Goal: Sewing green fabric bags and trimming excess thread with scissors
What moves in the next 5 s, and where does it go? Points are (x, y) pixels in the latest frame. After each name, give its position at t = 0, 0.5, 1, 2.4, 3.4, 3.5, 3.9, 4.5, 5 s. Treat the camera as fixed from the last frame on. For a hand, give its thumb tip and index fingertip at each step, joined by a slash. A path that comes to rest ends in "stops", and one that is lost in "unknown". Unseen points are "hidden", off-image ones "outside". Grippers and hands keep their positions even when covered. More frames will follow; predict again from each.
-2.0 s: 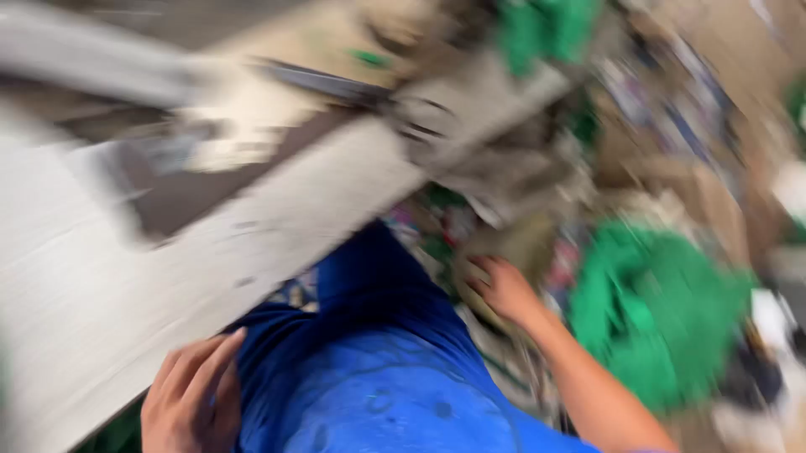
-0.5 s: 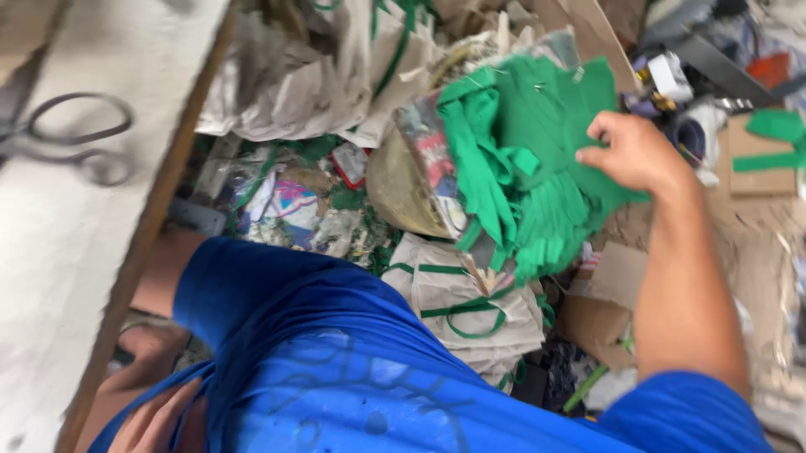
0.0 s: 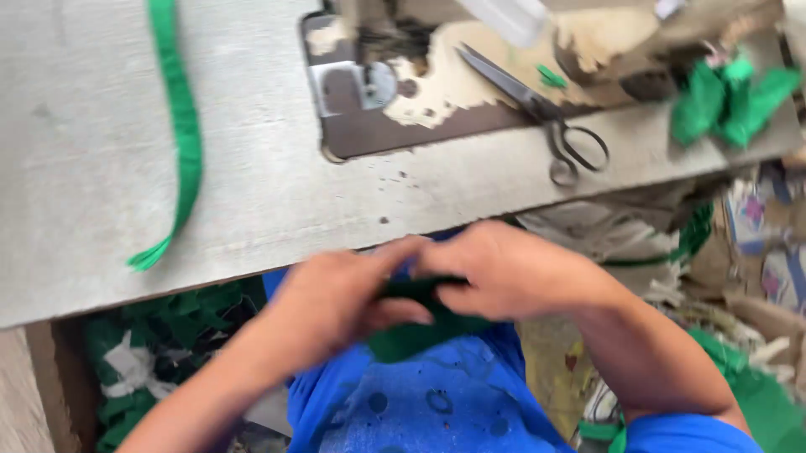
green fabric zipper panel: (422, 322) (155, 270) (96, 178) (233, 169) (237, 167) (239, 173) (217, 115) (210, 119) (206, 126)
long green fabric strip: (184, 126) (165, 119) (125, 212) (232, 134) (246, 141) (248, 150) (222, 105) stops
left hand: (415, 324)/(413, 247) (150, 246)/(134, 250) (199, 224)/(213, 170) (351, 158)/(361, 152) (354, 155)/(368, 146) (358, 159)/(370, 148) (336, 133)/(350, 135) (341, 133)/(361, 116) (344, 120)/(361, 103)
right hand: (446, 291)/(421, 280) (187, 130)/(181, 138) (220, 204)/(220, 192) (403, 117)/(398, 99) (409, 145)/(406, 135) (409, 146)/(406, 135) (393, 133)/(389, 126) (386, 129)/(387, 103) (384, 116)/(381, 92)

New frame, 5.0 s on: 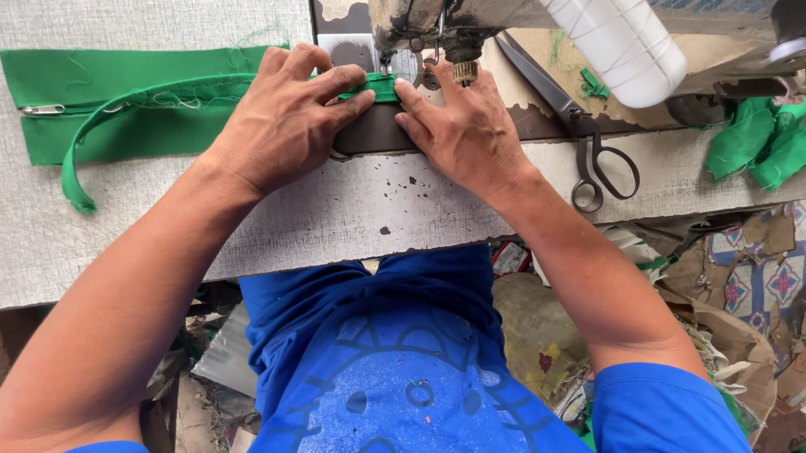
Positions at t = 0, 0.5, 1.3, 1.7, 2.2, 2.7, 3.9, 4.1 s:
green fabric zipper panel: (176, 107) (176, 103) (191, 107) (217, 108) (222, 102) (196, 87) (49, 185) (0, 164)
long green fabric strip: (195, 83) (200, 78) (216, 76) (230, 84) (234, 77) hidden (96, 185) (43, 168)
large metal scissors: (577, 121) (577, 121) (577, 121) (577, 121) (577, 121) (577, 121) (298, 205) (340, 222)
left hand: (349, 113)/(373, 95) (357, 110)/(373, 89) (359, 107)/(384, 90) (361, 112)/(384, 95) (351, 106)/(385, 84) (329, 78)/(371, 56) (188, 114)/(206, 56) (190, 156)/(217, 127)
right hand: (398, 113)/(398, 82) (398, 105)/(400, 72) (524, 124)/(546, 84) (665, 146)/(739, 98) (670, 142)/(732, 103) (653, 139)/(721, 94) (324, 267)/(301, 252) (381, 306)/(361, 283)

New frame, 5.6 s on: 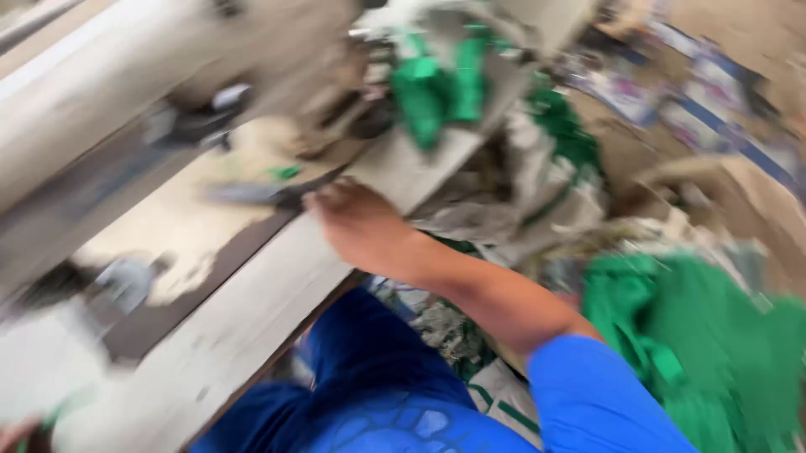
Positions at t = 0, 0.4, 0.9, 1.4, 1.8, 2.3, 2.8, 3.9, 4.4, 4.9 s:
long green fabric strip: hidden outside (145, 400) (205, 396) (154, 444) (121, 452) (153, 444) (120, 436) (127, 421) (132, 423)
large metal scissors: (292, 196) (299, 194) (299, 194) (299, 194) (299, 194) (299, 194) (299, 194) (296, 202) (310, 301) (239, 396)
left hand: (36, 430)/(35, 417) (119, 452)/(69, 452) outside/(120, 421) (116, 421)/(109, 429) (84, 409)/(81, 416) (55, 434)/(47, 441) (109, 426)/(112, 415) (131, 370)/(139, 372) (139, 357)/(128, 364) (144, 349)/(129, 360)
right hand: (325, 233)/(312, 210) outside/(93, 440) (175, 378)/(161, 371) (144, 374)/(133, 373) (101, 413)/(129, 402) (146, 398)/(128, 375) (163, 383)/(164, 365) (341, 240)/(325, 221) (350, 342)/(354, 320) (302, 442)/(309, 405)

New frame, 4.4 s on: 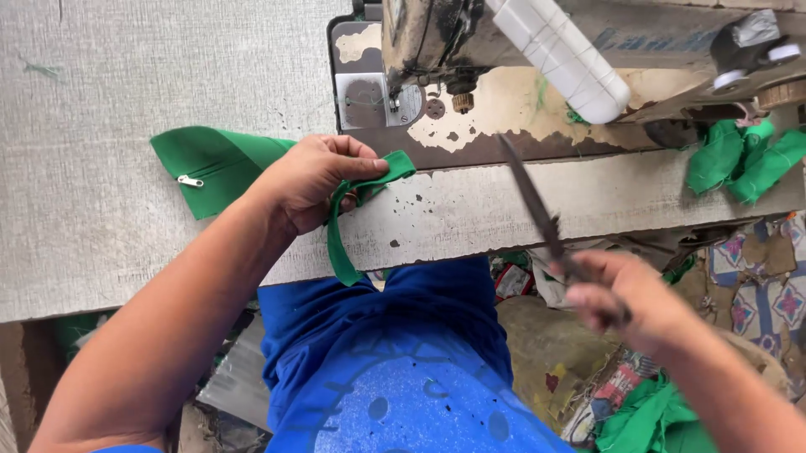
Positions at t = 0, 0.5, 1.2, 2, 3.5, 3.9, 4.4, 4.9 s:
green fabric zipper panel: (242, 161) (240, 159) (246, 161) (248, 157) (183, 111) (183, 111) (204, 108) (215, 131)
long green fabric strip: (336, 211) (339, 215) (345, 219) (350, 222) (452, 217) (355, 209) (558, 127) (564, 131)
large metal scissors: (552, 237) (475, 272) (461, 255) (452, 248) (562, 97) stops
left hand: (386, 167)/(371, 165) (394, 164)/(377, 163) (404, 174)/(395, 168) (406, 177)/(402, 160) (430, 99)/(409, 97) (301, 106)/(287, 106) (341, 195)/(335, 196) (354, 210)/(351, 205)
right hand: (568, 297)/(550, 276) (508, 349)/(481, 315) (468, 328)/(467, 287) (455, 328)/(456, 292) (467, 239)/(464, 182) (360, 275)/(387, 195) (532, 176)/(533, 122) (362, 213)/(365, 208)

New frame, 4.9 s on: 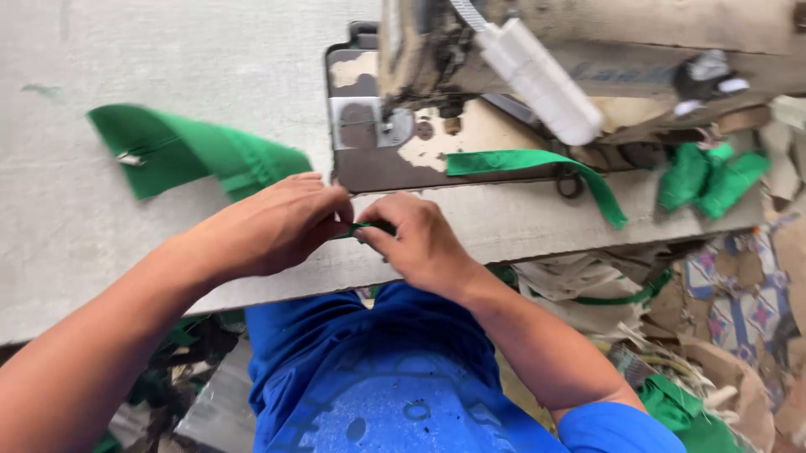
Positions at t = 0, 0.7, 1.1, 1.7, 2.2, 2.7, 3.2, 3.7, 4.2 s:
green fabric zipper panel: (220, 154) (265, 163) (243, 165) (229, 163) (220, 159) (225, 154) (231, 154) (231, 151) (229, 166)
left hand: (351, 228)/(348, 223) (340, 254)/(319, 243) (357, 256)/(367, 237) (342, 273)/(346, 249) (335, 276)/(339, 264) (342, 273)/(334, 275) (338, 269)/(331, 277) (334, 265)/(323, 276) (360, 246)/(358, 253)
right hand: (358, 232)/(361, 227) (373, 277)/(361, 263) (358, 278)/(353, 275) (349, 264)/(349, 256) (356, 268)/(348, 263) (353, 270)/(356, 265) (351, 259)/(362, 259) (352, 257)/(362, 256) (360, 258)/(387, 251)

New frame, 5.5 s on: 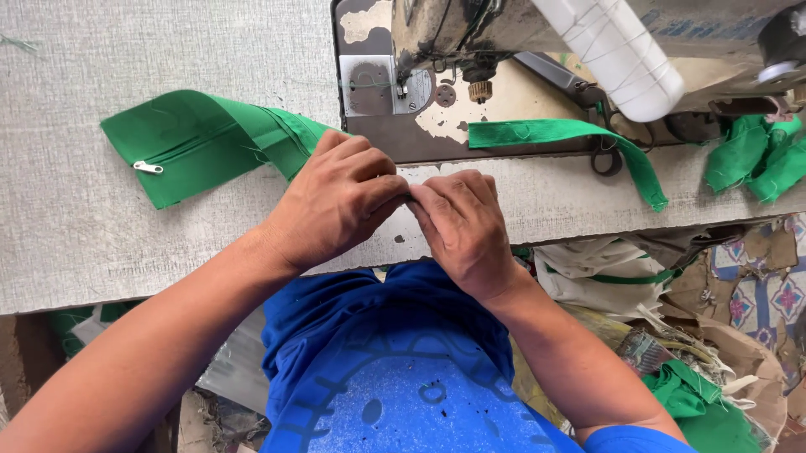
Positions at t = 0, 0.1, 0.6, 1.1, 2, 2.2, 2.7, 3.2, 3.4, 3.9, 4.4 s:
green fabric zipper panel: (239, 132) (238, 130) (256, 85) (249, 91) (271, 71) (255, 81) (242, 90) (244, 89) (242, 93) (234, 98) (231, 91)
left hand: (405, 186)/(391, 197) (412, 170)/(397, 183) (410, 144)/(397, 135) (416, 161)/(399, 138) (391, 133)/(379, 148) (385, 138)/(381, 141) (380, 150)/(384, 146) (391, 147)/(387, 153) (386, 150)/(384, 154) (401, 161)/(403, 118) (400, 148)/(403, 104)
right hand: (411, 199)/(409, 189) (416, 184)/(415, 175) (408, 143)/(412, 132) (407, 142)/(410, 137) (402, 190)/(403, 141) (399, 193)/(400, 140) (397, 192)/(405, 143) (398, 196)/(398, 142) (402, 187)/(401, 144) (408, 173)/(408, 120) (407, 165)/(408, 107)

